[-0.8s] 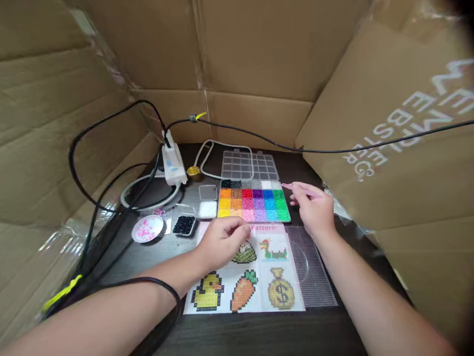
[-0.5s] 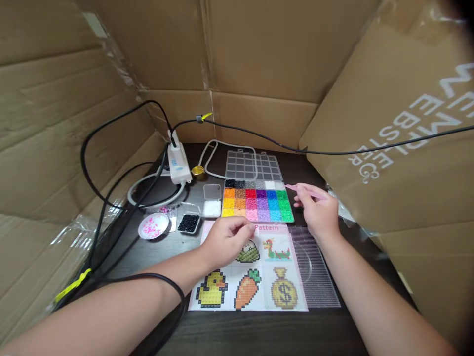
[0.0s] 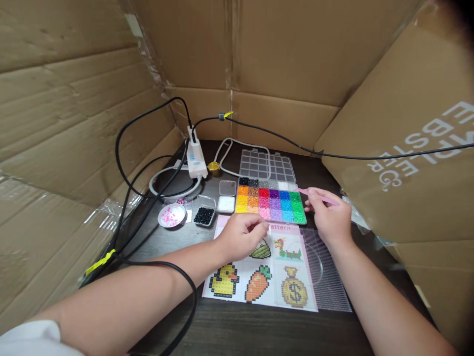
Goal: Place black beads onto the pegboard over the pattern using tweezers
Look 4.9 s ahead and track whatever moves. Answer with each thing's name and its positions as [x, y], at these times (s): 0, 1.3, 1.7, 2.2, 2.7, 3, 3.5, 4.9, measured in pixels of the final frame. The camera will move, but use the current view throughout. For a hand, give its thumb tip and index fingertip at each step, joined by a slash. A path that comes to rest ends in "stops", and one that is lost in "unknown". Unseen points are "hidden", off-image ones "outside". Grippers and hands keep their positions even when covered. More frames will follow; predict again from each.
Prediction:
small clear box of black beads: [204, 216] [204, 216] [205, 216] [206, 217] [263, 211] [270, 211] [271, 211] [272, 214]
left hand: [268, 225]/[266, 238] [214, 229]/[201, 189] [214, 225]/[202, 189] [215, 225]/[198, 189] [272, 223]/[263, 184] [279, 221]/[268, 186] [281, 222]/[270, 191] [273, 224]/[267, 182]

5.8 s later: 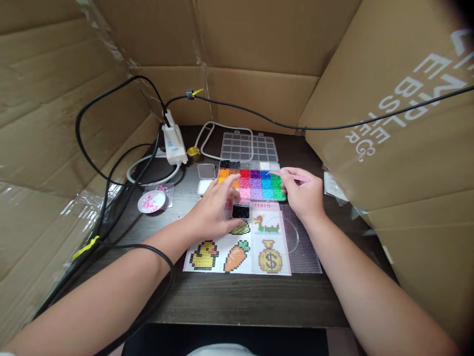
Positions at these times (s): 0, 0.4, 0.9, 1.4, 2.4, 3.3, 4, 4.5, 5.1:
pink tweezers: [289, 176] [289, 176] [290, 177] [285, 184] [261, 239] [256, 247] [314, 220] [327, 217] [312, 211]
small clear box of black beads: [241, 211] [242, 212] [226, 210] [217, 214] [216, 212] [216, 213] [221, 213] stops
clear square pegboard: [284, 237] [284, 237] [284, 237] [284, 237] [273, 241] [270, 245] [281, 239] [280, 237] [274, 237]
left hand: [242, 221]/[243, 177] [244, 221]/[246, 179] [226, 219]/[228, 173] [219, 222]/[219, 178] [215, 225]/[218, 180] [215, 227]/[218, 184] [225, 228]/[223, 185] stops
right hand: [281, 171]/[279, 173] [281, 171]/[280, 172] [281, 171]/[279, 173] [279, 180]/[270, 180] [261, 244]/[246, 249] [252, 261]/[242, 259] [293, 230]/[297, 211] [295, 222]/[308, 209] [287, 217]/[298, 207]

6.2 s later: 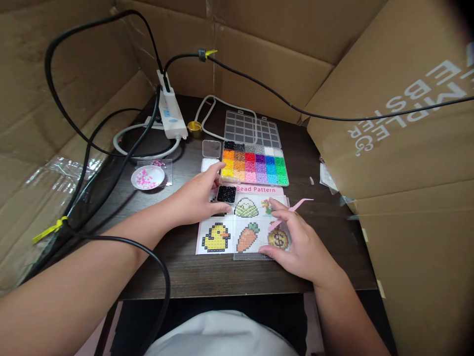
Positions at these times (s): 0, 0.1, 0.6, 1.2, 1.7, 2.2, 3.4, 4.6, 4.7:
pink tweezers: [287, 214] [285, 212] [278, 209] [275, 204] [289, 189] [283, 175] [275, 173] stops
left hand: [232, 209]/[226, 166] [231, 207]/[226, 167] [226, 206]/[225, 162] [225, 207]/[225, 164] [225, 203]/[223, 162] [221, 198]/[219, 163] stops
right hand: [265, 246]/[272, 217] [263, 248]/[267, 217] [259, 241]/[263, 213] [252, 231]/[258, 205] [259, 225]/[269, 185] [303, 165]/[273, 166] [276, 167]/[263, 169] stops

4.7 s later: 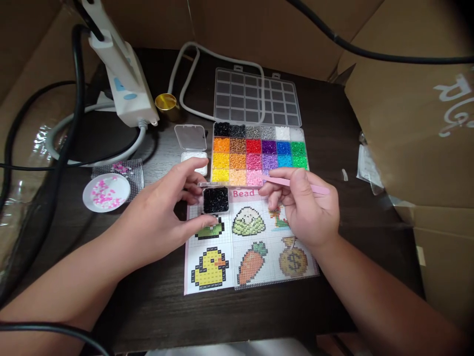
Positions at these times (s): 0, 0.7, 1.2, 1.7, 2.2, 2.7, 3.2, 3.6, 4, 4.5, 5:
pink tweezers: [295, 185] [297, 186] [297, 185] [292, 184] [290, 185] [295, 186] [291, 183] [323, 179] [263, 206] [258, 202] [258, 201]
left hand: [215, 221]/[208, 166] [248, 304]/[250, 317] outside/[313, 300] [293, 334]/[301, 276] [295, 323]/[302, 273] [292, 320]/[304, 273] [294, 330]/[303, 271] [295, 337]/[303, 274] [292, 331]/[304, 278] [289, 316]/[305, 275] [288, 308]/[304, 275]
right hand: [294, 170]/[270, 175] [297, 171]/[271, 176] [294, 169]/[269, 176] [287, 171]/[267, 176] [285, 172]/[265, 176] [288, 176]/[272, 175] [285, 174]/[272, 172] [329, 169]/[298, 170] [252, 204]/[240, 203] [247, 199]/[235, 200] [247, 200]/[235, 201]

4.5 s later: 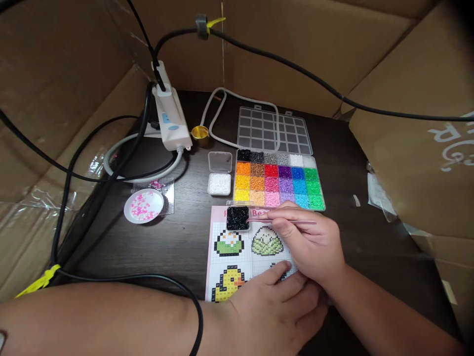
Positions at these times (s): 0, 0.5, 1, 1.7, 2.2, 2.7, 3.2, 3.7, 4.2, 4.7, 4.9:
pink tweezers: [283, 221] [283, 219] [284, 220] [352, 217] [308, 221] [306, 224] [306, 222] [305, 222] [304, 224] stops
left hand: [314, 349]/[328, 301] [312, 338]/[327, 302] outside/[326, 300] outside/[329, 310] [235, 231]/[245, 208] [201, 184]/[224, 183] [208, 180]/[229, 183] [209, 177]/[230, 183] [209, 181]/[230, 186] stops
right hand: [272, 217]/[263, 217] [273, 218]/[262, 218] [271, 217]/[260, 219] [341, 208]/[322, 203] [300, 217]/[292, 218] [297, 218]/[286, 222] [294, 222]/[286, 221] [294, 222]/[286, 222] [292, 223]/[284, 222] stops

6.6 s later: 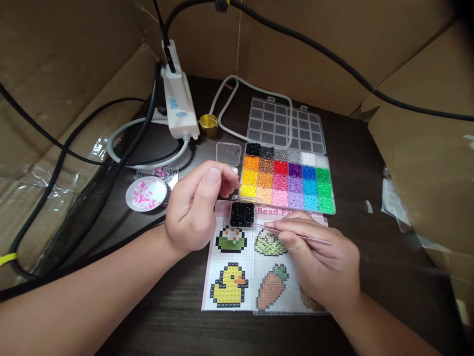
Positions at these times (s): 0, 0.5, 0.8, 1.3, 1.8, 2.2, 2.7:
pink tweezers: [293, 233] [290, 233] [295, 232] [317, 228] [313, 226] [312, 228] [311, 230]
right hand: [280, 232]/[272, 227] [278, 232]/[269, 229] [283, 230]/[275, 226] [307, 225]/[298, 225] [304, 224]/[294, 226] [301, 225]/[291, 226] [298, 228]/[290, 223]

